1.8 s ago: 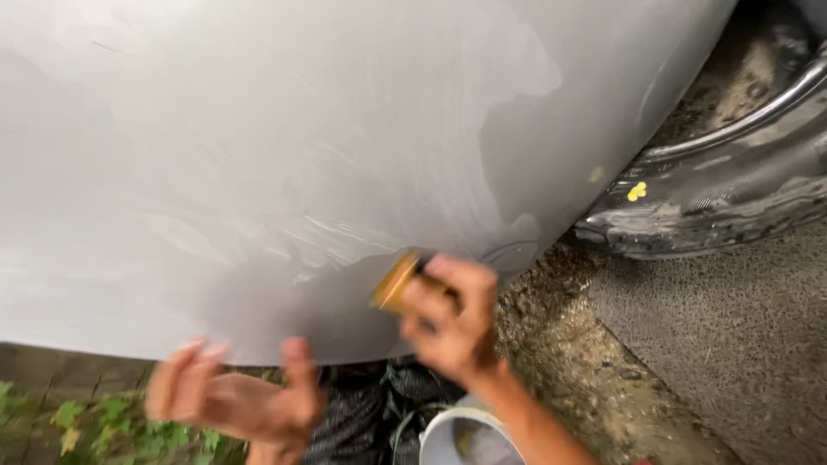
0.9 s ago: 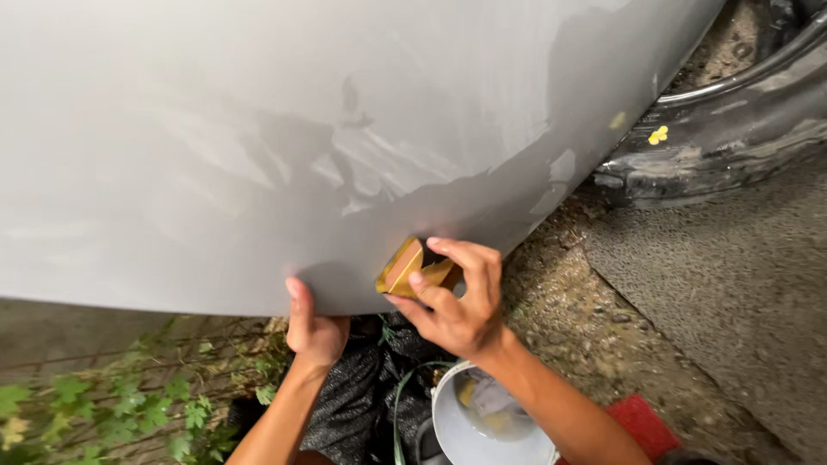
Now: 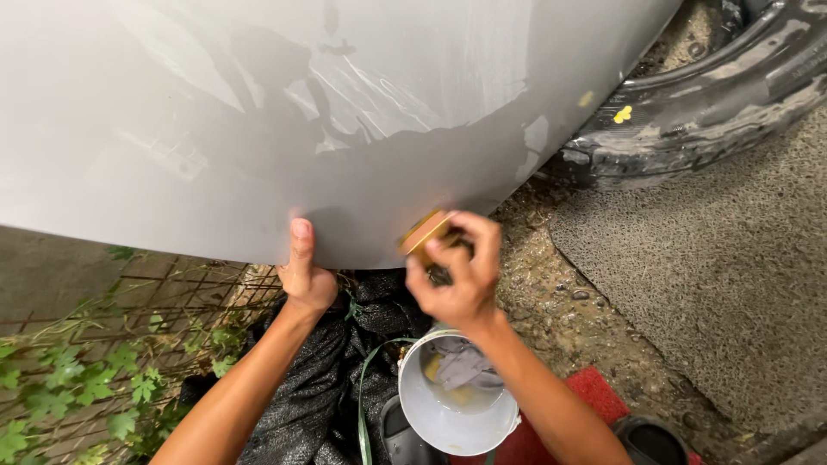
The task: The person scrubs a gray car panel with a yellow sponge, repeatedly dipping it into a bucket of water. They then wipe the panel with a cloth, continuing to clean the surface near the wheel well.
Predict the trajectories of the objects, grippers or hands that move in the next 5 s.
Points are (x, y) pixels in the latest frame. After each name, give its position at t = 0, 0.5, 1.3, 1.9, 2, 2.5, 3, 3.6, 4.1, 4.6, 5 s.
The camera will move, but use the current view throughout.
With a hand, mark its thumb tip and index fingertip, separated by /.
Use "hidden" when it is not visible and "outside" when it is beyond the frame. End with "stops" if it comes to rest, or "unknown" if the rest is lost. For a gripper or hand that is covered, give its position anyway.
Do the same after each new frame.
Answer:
yellow sanding sponge with black sandpaper: (429, 236) (445, 244) (487, 223) (445, 248) (503, 204) (545, 172) (520, 186) (458, 223) (481, 196) (438, 201) (430, 174)
left hand: (299, 225)/(328, 213) (309, 215)/(342, 213) (307, 213)/(335, 210) (303, 219)/(332, 212) (301, 217)/(326, 211) (289, 224)/(314, 215) (278, 229)/(306, 215) (271, 233)/(307, 213) (276, 235)/(317, 226) (276, 249)/(305, 230) (287, 240)/(330, 224)
right hand: (425, 249)/(444, 238) (434, 259)/(454, 250) (450, 252)/(470, 247) (430, 265)/(448, 256) (473, 226)/(493, 216) (524, 177)/(543, 169) (510, 190)/(530, 190) (443, 252)/(466, 238) (461, 222)/(485, 212) (428, 238)/(450, 220) (409, 201)/(435, 186)

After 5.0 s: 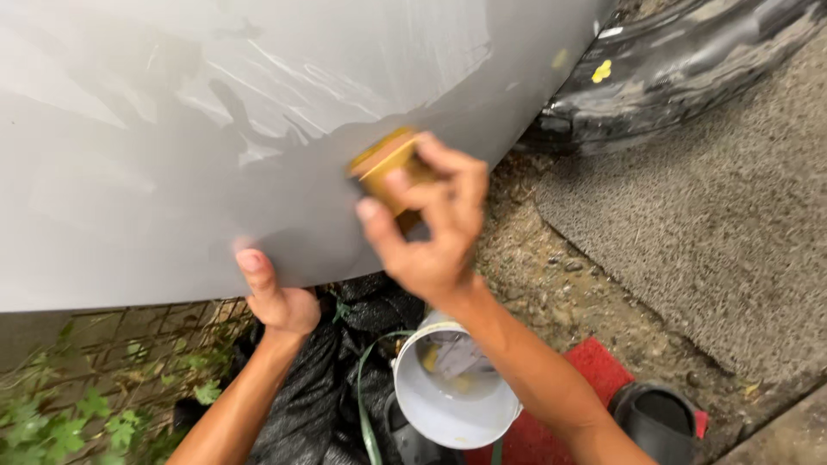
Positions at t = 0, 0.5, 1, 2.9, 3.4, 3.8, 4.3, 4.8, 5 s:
yellow sanding sponge with black sandpaper: (390, 168) (438, 51) outside (393, 33) outside (476, 1) outside (468, 33) (287, 169)
gray cloth: (463, 357) (463, 357) (463, 357) outside outside (295, 103) (338, 222) (321, 191) (441, 307)
left hand: (244, 258)/(293, 231) (319, 272)/(339, 253) (474, 419)/(470, 409) outside outside unknown
right hand: (372, 201)/(398, 181) (396, 68)/(432, 69) outside (356, 55)/(377, 17) (368, 23)/outside (442, 33)/(467, 13) (404, 24)/(439, 3) (436, 60)/(459, 39) (294, 204)/(305, 181)

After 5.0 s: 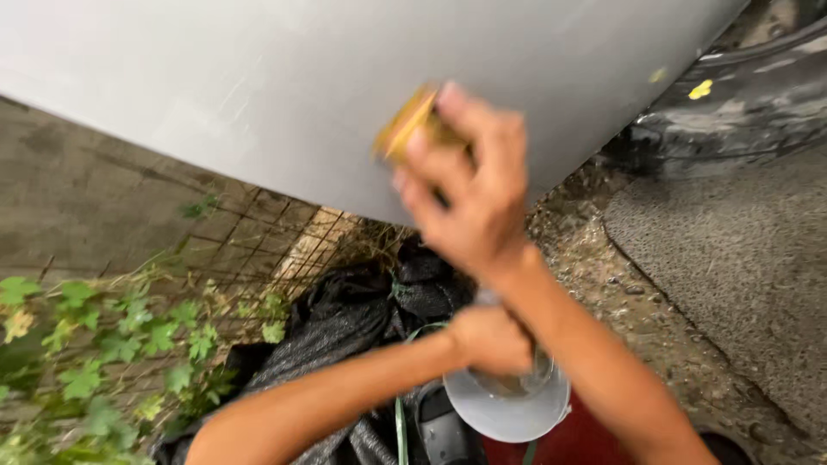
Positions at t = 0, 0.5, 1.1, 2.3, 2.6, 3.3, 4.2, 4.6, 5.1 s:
yellow sanding sponge with black sandpaper: (413, 132) (393, 203) (385, 170) (419, 231) (500, 188) (497, 229) (454, 263) (469, 263) (460, 284)
gray cloth: (498, 310) (530, 381) (515, 371) stops
left hand: (512, 352)/(505, 341) (511, 384)/(513, 372) (308, 201)/(362, 163) (358, 174)/(405, 179) (366, 176)/(405, 173) (368, 184)/(407, 176) (371, 175)/(415, 179) (372, 173)/(410, 184) (365, 172)/(409, 185)
right hand: (410, 165)/(428, 143) (406, 218)/(424, 203) (380, 165)/(403, 133) (427, 242)/(441, 225) (480, 219)/(500, 206) (475, 254)/(484, 248) (456, 278)/(455, 273) (465, 277)/(461, 270) (470, 295)/(467, 292)

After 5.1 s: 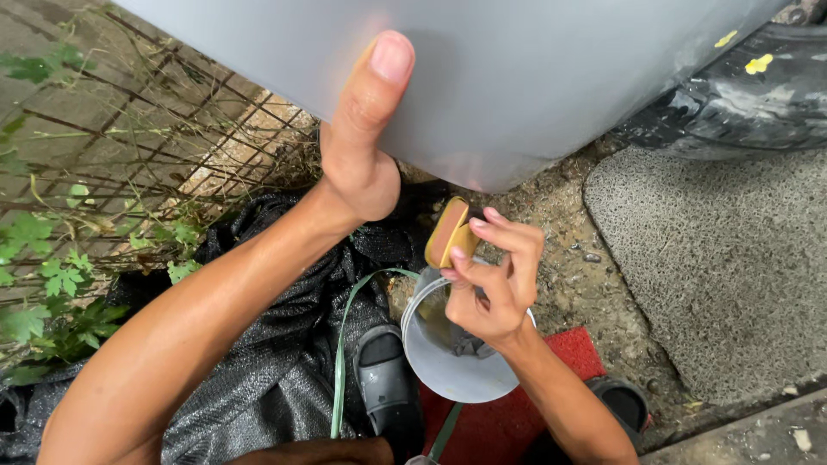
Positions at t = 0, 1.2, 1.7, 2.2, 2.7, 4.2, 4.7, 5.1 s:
yellow sanding sponge with black sandpaper: (450, 234) (486, 194) (484, 193) (502, 185) (451, 193) (447, 199) (472, 212) (478, 216)
left hand: (386, 56)/(432, 93) (372, 78)/(418, 88) (356, 101)/(376, 82) (287, 113)/(285, 71) (279, 97)/(265, 37) (435, 214)/(429, 191) (461, 222)/(461, 193) (471, 228)/(468, 200)
right hand: (456, 246)/(461, 246) (474, 208)/(483, 214) (458, 207)/(475, 210) (485, 200)/(515, 193) (458, 200)/(460, 205) (476, 221)/(483, 213) (506, 213)/(527, 212) (525, 209)/(535, 209)

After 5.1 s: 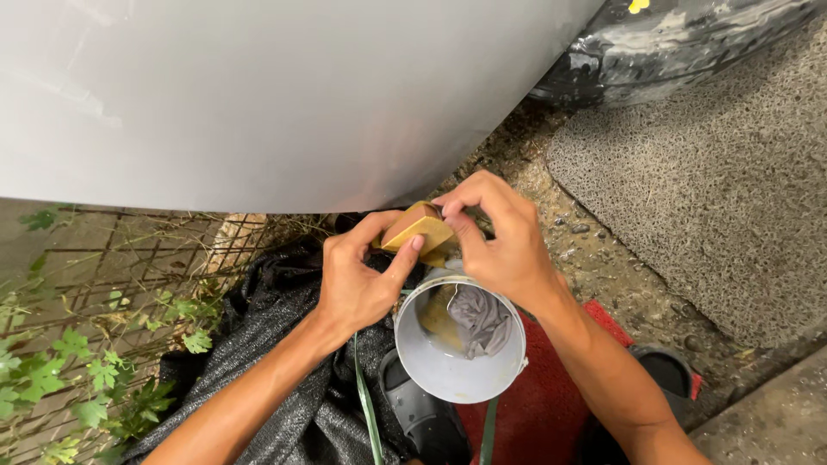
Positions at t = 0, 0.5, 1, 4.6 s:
yellow sanding sponge with black sandpaper: (416, 229) (396, 242) (373, 242) hidden
left hand: (416, 241)/(409, 216) (411, 243)/(399, 231) (382, 238)/(375, 243) (197, 199)/(228, 183)
right hand: (453, 210)/(458, 208) (436, 241)/(433, 225) (387, 292)/(397, 221) outside

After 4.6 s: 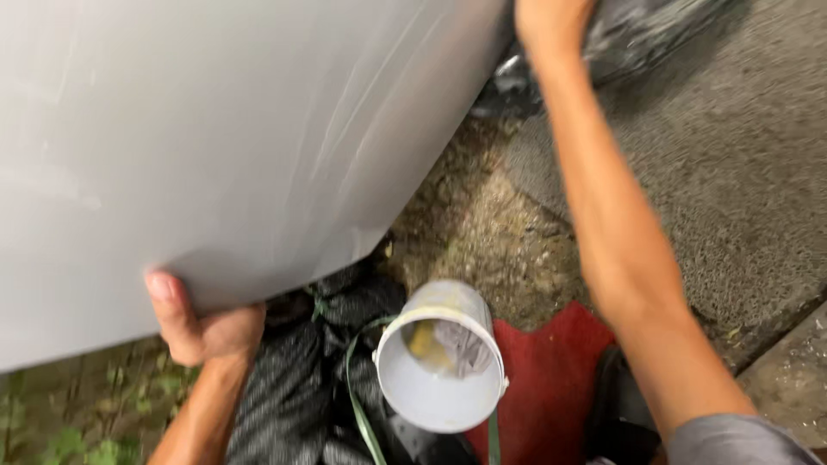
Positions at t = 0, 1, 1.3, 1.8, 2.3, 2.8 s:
yellow sanding sponge with black sandpaper: hidden (483, 85) (398, 211) (379, 222) (392, 228) (390, 213)
left hand: (157, 282)/(190, 255) (160, 251)/(204, 237) (165, 256)/(210, 240) (177, 243)/(216, 225) (173, 244)/(218, 222) (179, 240)/(219, 217)
right hand: outside (488, 69)/(499, 72) (382, 245)/(405, 232) (367, 239)/(388, 222) (388, 241)/(395, 232) (382, 234)/(401, 221)

